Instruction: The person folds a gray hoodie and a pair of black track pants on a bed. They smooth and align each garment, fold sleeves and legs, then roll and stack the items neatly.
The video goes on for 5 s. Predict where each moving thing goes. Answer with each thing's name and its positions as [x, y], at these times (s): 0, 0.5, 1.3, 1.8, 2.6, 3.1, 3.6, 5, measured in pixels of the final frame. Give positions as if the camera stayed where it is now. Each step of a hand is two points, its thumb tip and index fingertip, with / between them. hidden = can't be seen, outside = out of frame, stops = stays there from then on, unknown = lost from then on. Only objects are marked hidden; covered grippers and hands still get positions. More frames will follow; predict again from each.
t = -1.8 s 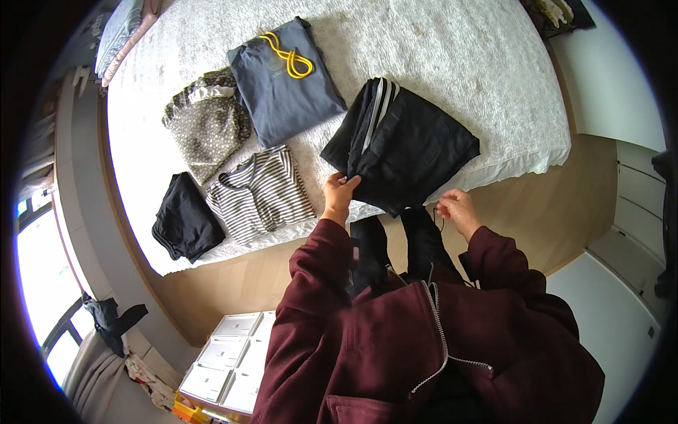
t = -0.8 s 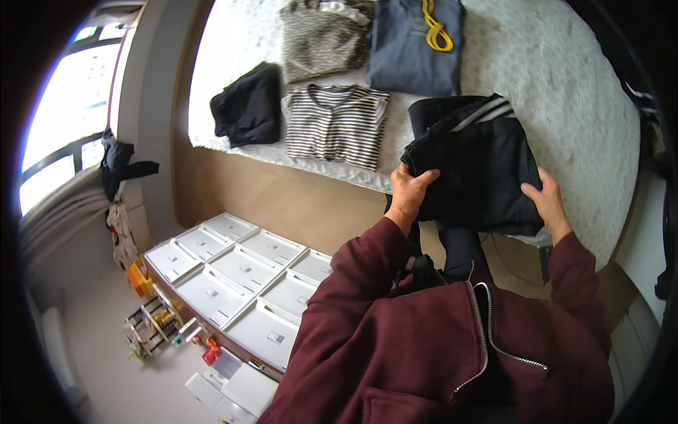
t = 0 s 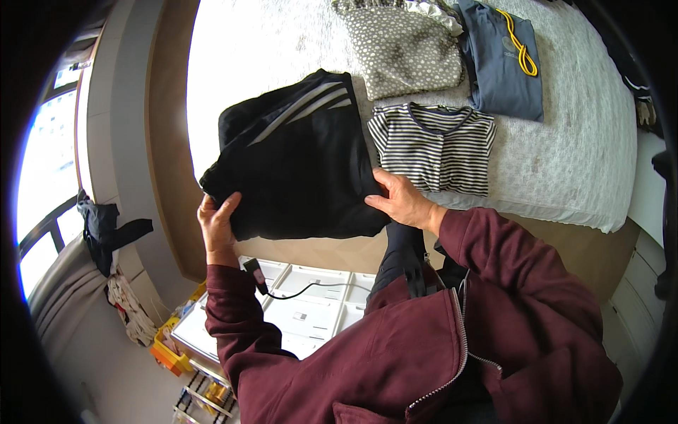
black track pants with white stripes: [297, 164] [305, 133] stops
black short-sleeved shirt: hidden hidden hidden outside outside outside outside [609, 138]
left hand: [239, 195]/[232, 179] [280, 162]/[250, 141] [363, 192]/[345, 160] [412, 224]/[406, 213] [514, 138]/[506, 123] [514, 119]/[506, 86] [505, 125]/[500, 100] [564, 150]/[565, 149]
right hand: [369, 199]/[379, 188] [352, 174]/[365, 158] [454, 212]/[460, 205] [531, 265]/[534, 266] [600, 222]/[602, 222] [585, 76]/[587, 72] [530, 9]/outside [589, 253]/[589, 246]

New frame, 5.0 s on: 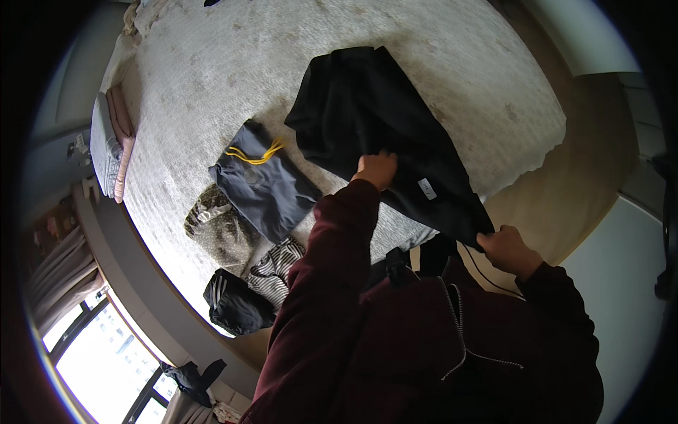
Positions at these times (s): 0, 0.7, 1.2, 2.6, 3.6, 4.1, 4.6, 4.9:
black short-sleeved shirt: [381, 132] [417, 184] [475, 100] [570, 243] [451, 192] [422, 124] [417, 129] [415, 123]
right hand: [489, 246]/[483, 241] [530, 269]/[526, 257] unknown

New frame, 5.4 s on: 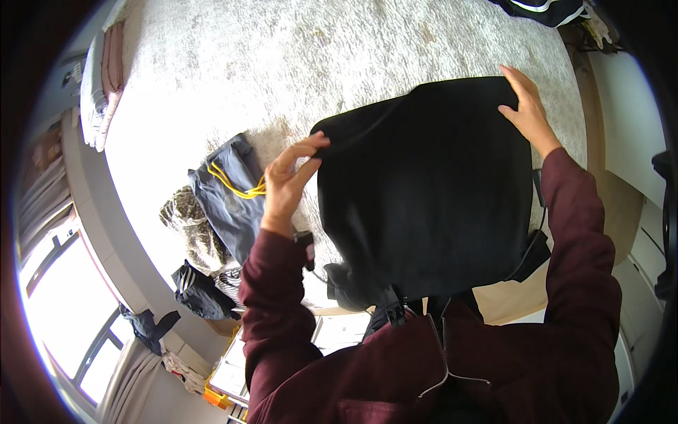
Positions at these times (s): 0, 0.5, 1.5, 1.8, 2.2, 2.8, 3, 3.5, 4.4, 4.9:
black short-sleeved shirt: [424, 191] [425, 187] [417, 192] [418, 208] [421, 205] [426, 196] [425, 192] [444, 196] [459, 204] [459, 193]
left hand: [315, 160]/[315, 152] [289, 157]/[286, 154] [284, 131]/[275, 126] [285, 212]/[278, 201] [336, 288]/[333, 287] [349, 294]/[347, 284] [327, 223]/[322, 204] [349, 157]/[342, 126] [426, 312]/[416, 291] [420, 304]/[400, 294]
right hand: [504, 101]/[502, 68] [512, 94]/[513, 89] [515, 77]/[518, 67] [528, 113]/[529, 98] [447, 263]/[448, 257] [382, 299]/[379, 281] [393, 300]/[391, 287] [445, 308]/[440, 293] [457, 301]/[452, 288] [453, 248]/[458, 231]

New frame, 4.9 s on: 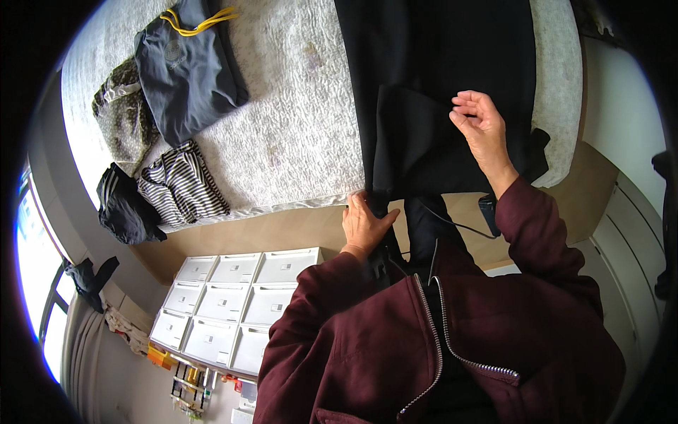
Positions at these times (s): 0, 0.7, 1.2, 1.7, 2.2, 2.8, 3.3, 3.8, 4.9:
black short-sleeved shirt: [445, 85] [442, 90] [438, 78] [427, 64] [427, 64] [422, 46] [411, 67] [398, 74] [387, 70]
left hand: [392, 209]/[366, 195] [385, 213]/[377, 206] [373, 205]/[367, 206] [394, 120]/[379, 86] [442, 41]/[438, 17] [525, 53]/[511, 33] [439, 23]/[438, 7] [425, 20]/outside [403, 158]/[429, 159]
right hand: [450, 112]/[455, 95] [438, 114]/[442, 109] [441, 108]/[449, 99] [416, 98]/[411, 74] [539, 142]/[556, 131] [528, 184]/[538, 186] [456, 212]/[460, 203] [436, 210]/[437, 201] [435, 203]/[458, 190]

